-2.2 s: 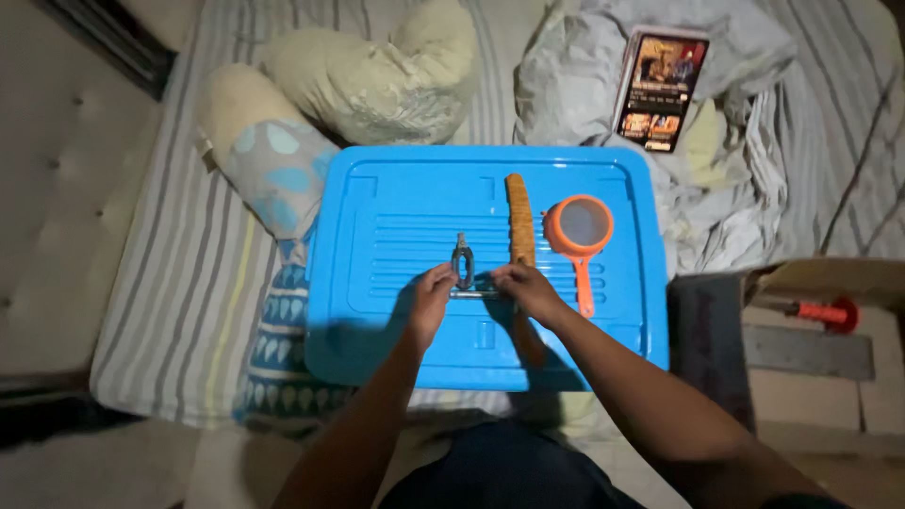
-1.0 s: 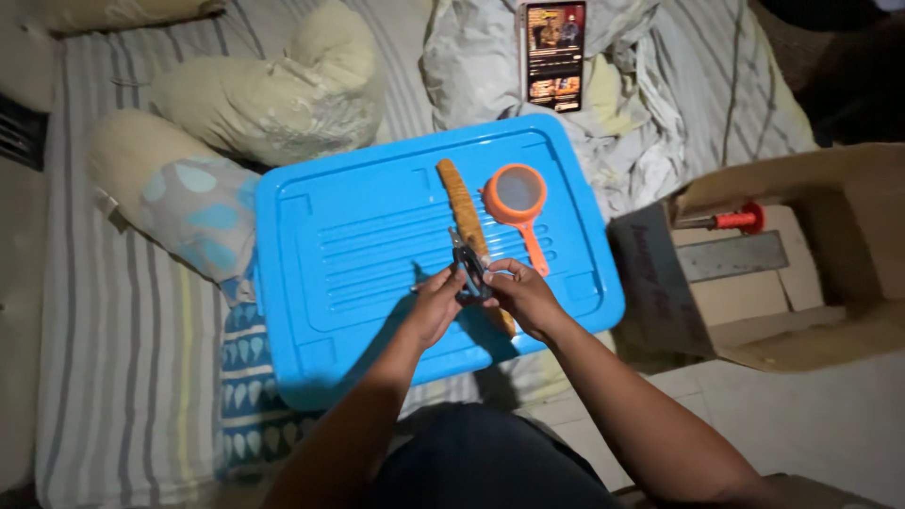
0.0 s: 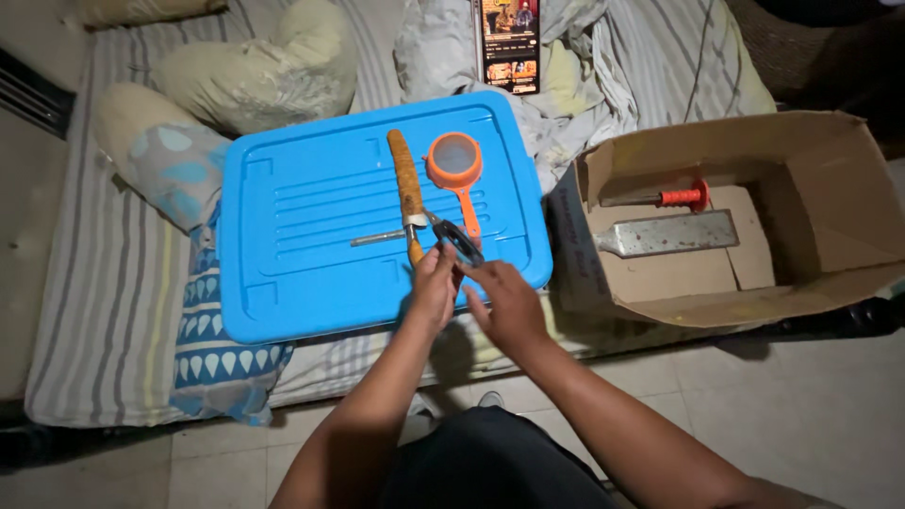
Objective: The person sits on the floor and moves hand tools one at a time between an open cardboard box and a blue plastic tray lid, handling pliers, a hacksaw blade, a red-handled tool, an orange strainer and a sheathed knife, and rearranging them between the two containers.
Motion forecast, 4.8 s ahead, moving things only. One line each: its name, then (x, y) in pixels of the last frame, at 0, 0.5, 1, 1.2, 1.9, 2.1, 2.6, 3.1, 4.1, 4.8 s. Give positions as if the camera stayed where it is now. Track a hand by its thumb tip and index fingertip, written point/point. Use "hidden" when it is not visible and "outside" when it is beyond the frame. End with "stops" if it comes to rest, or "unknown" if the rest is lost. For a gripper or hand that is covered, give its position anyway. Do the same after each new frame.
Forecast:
black and blue pliers: (454, 240) (466, 264) (471, 266) (471, 267) (459, 273) (452, 275) (405, 285) (379, 289) (412, 308) (594, 403)
left hand: (447, 243)/(464, 236) (458, 274)/(475, 261) (468, 290)/(474, 277) (472, 289)/(479, 289) (459, 290)/(460, 299) (445, 293)/(440, 277) (400, 295)/(409, 288) (377, 295)/(385, 290) (410, 319)/(415, 315) (574, 400)/(578, 385)
right hand: (466, 291)/(462, 264) (479, 289)/(489, 249) (480, 294)/(484, 245) (482, 288)/(484, 246) (463, 298)/(469, 256) (447, 305)/(463, 263) (412, 291)/(418, 274) (359, 306)/(383, 275) (387, 335)/(424, 296) (607, 431)/(607, 412)

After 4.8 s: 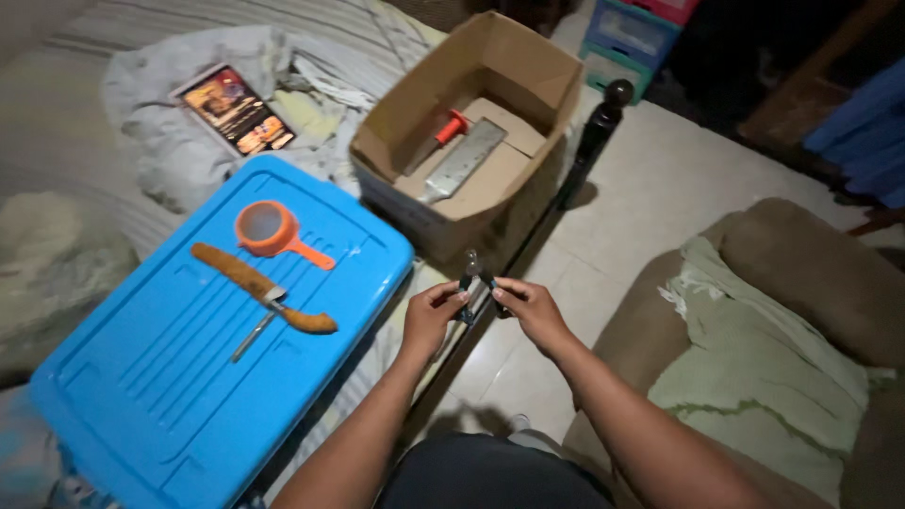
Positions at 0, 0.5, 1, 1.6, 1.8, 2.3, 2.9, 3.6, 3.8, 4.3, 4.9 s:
black and blue pliers: (477, 284) (535, 276) (515, 199) (467, 162) (463, 159) (452, 147) (441, 189) (437, 176) stops
left hand: (465, 296)/(462, 286) (537, 270)/(537, 263) (510, 175)/(515, 172) (460, 128)/(459, 125) (460, 124)/(458, 120) (467, 110)/(458, 109) (443, 155)/(436, 149) (443, 118)/(428, 107) (488, 69)/(474, 49) (514, 64)/(498, 49) (476, 60)/(476, 64)
right hand: (497, 290)/(491, 282) (579, 267)/(568, 261) (548, 169)/(540, 165) (491, 114)/(482, 107) (488, 107)/(477, 101) (484, 95)/(460, 67) (457, 144)/(441, 137) (442, 131)/(431, 126) (463, 92)/(446, 118) (506, 20)/(476, 55) (489, 43)/(464, 35)

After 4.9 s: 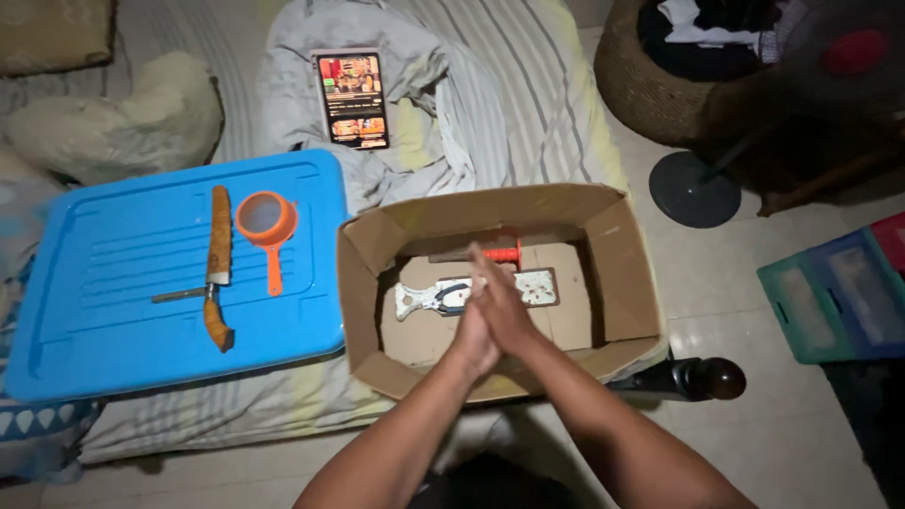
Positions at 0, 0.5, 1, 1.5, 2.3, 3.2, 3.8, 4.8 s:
silver metal rod: (180, 296) (180, 296) (180, 296) (180, 296) (180, 296) (180, 296) (170, 294) (195, 314)
left hand: (470, 280)/(495, 270) (318, 280)/(365, 258) (115, 349)/(184, 318) (26, 379)/(97, 324) (193, 321)/(168, 286) (76, 307)/(104, 300) (126, 312)/(140, 299) (137, 318)/(145, 314)
right hand: (470, 288)/(470, 251) (303, 341)/(318, 285) (230, 359)/(247, 313) (338, 285)/(299, 268) (263, 271)/(264, 235) (140, 288)/(159, 295) (145, 301)/(179, 289) (186, 325)/(202, 313)

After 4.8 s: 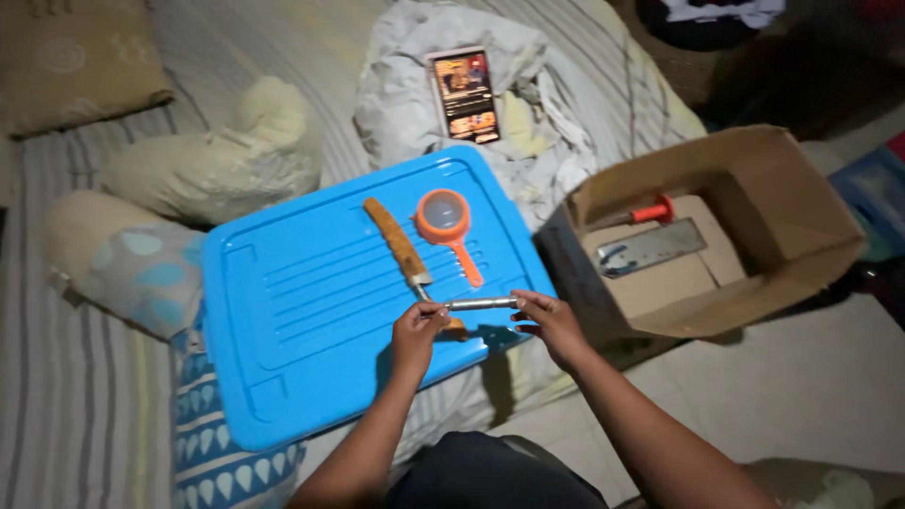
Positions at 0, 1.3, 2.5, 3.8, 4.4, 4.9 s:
silver metal rod: (481, 303) (619, 366) (863, 402) (777, 170) (733, 241) (712, 248)
left hand: (443, 313)/(443, 310) (579, 365)/(580, 354) (808, 401)/(805, 374) (744, 194)/(731, 175) (714, 250)/(712, 245) (685, 258)/(684, 256)
right hand: (521, 302)/(512, 294) (669, 380)/(656, 368) outside (812, 186)/(804, 172) (750, 238)/(741, 233) (737, 242)/(731, 239)

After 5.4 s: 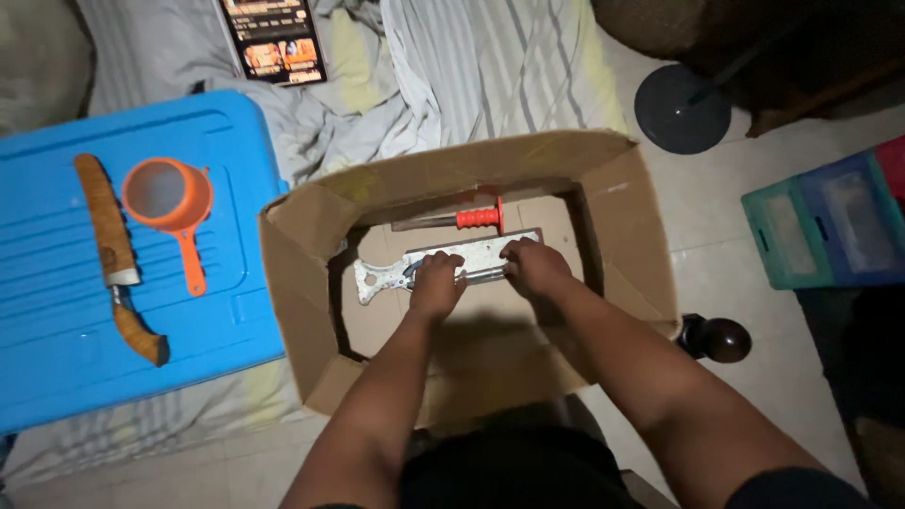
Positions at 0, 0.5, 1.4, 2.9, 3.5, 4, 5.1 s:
silver metal rod: (482, 273) (466, 257) stops
left hand: (462, 281)/(459, 265) (556, 287)/(553, 248) (474, 234)/(513, 214) (326, 302)/(338, 263) outside/(190, 402) outside outside
right hand: (510, 266)/(508, 257) (509, 256)/(484, 248) (508, 306)/(511, 240) (497, 287)/(498, 280) (505, 252)/(424, 242) (293, 347)/(251, 339) (97, 335)/(102, 332)

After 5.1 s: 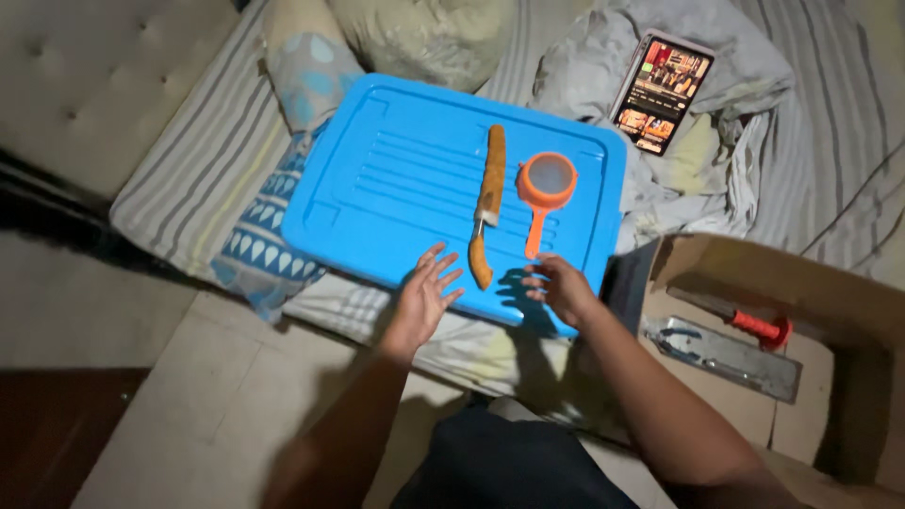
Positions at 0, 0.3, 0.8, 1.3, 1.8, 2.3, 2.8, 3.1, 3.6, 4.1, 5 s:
knife in tan sheath: (488, 206) (488, 206) (490, 201) (497, 196) (452, 222) (473, 233) (519, 287) (543, 292) (524, 297) (546, 311) (597, 321)
left hand: (429, 259)/(442, 244) (450, 226)/(459, 223) (464, 229)/(472, 239) (446, 201)/(457, 203) (430, 172)/(445, 185) (440, 192)/(455, 204) (491, 252)/(504, 251) (520, 297)/(513, 284) (541, 313)/(532, 287) (536, 335)/(547, 305) (542, 302)/(518, 305)
right hand: (546, 259)/(537, 258) (511, 233)/(508, 234) (474, 235)/(488, 240) (468, 223)/(479, 233) (451, 258)/(461, 256) (479, 264)/(501, 227) (514, 310)/(535, 279) (538, 314)/(561, 290) (518, 339)/(545, 306) (571, 327)/(567, 314) (641, 345)/(630, 336)

